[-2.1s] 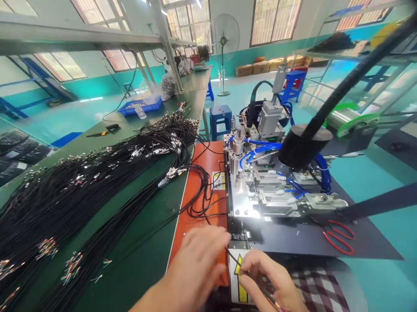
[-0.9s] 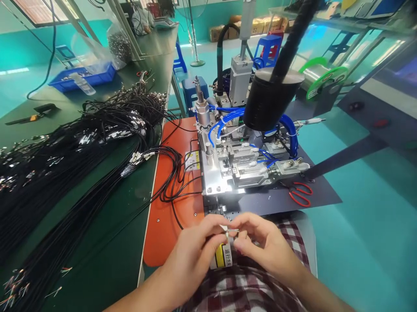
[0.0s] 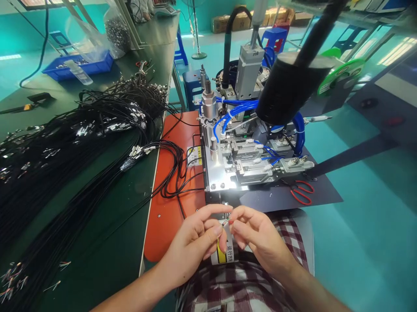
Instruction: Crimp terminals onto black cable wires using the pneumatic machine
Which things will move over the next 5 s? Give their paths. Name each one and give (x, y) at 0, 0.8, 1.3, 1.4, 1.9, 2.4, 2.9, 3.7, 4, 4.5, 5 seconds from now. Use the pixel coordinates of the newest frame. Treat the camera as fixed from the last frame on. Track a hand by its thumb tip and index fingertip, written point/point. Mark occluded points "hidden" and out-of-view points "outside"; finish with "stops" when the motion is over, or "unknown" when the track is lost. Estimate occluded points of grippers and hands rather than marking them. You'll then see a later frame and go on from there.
left hand: (225, 224)/(231, 212) (227, 219)/(222, 229) (228, 220)/(224, 226) (229, 220)/(223, 228) (224, 216)/(224, 225) (225, 217)/(224, 226) (227, 222)/(226, 229) (233, 228)/(226, 237) (230, 223)/(226, 233) (231, 228)/(224, 240) (232, 226)/(226, 234)
right hand: (229, 223)/(230, 227) (229, 228)/(229, 230) (227, 222)/(231, 229) (227, 222)/(232, 229) (226, 223)/(230, 230) (226, 221)/(228, 225) (230, 220)/(235, 231) stops

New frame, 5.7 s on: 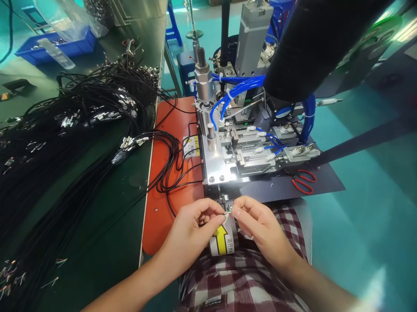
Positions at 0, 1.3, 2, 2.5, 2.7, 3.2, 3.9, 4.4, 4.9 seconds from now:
left hand: (226, 216)/(225, 219) (229, 214)/(223, 221) (221, 212)/(226, 214) (217, 208)/(224, 201) stops
right hand: (232, 207)/(236, 218) (235, 210)/(238, 218) (231, 205)/(236, 213) (231, 195)/(235, 202) stops

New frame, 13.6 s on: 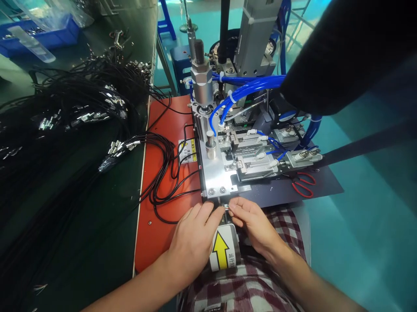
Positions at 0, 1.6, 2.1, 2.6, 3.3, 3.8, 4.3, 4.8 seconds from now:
black cable with stripped wire ends: (157, 213) (172, 185) (170, 189) (170, 189) hidden hidden hidden hidden
black cable with stripped wire ends: hidden (107, 230) (127, 208) (176, 246) (163, 211) (157, 227) (160, 218) (161, 220)
left hand: (214, 224)/(224, 210) (193, 201)/(198, 180) (98, 230)/(116, 222) (176, 245)/(189, 228) (186, 237)/(177, 250) (229, 258)/(243, 254) (239, 234)/(240, 242) (238, 231)/(238, 230)
right hand: (228, 202)/(231, 212) (259, 219)/(255, 217) unknown

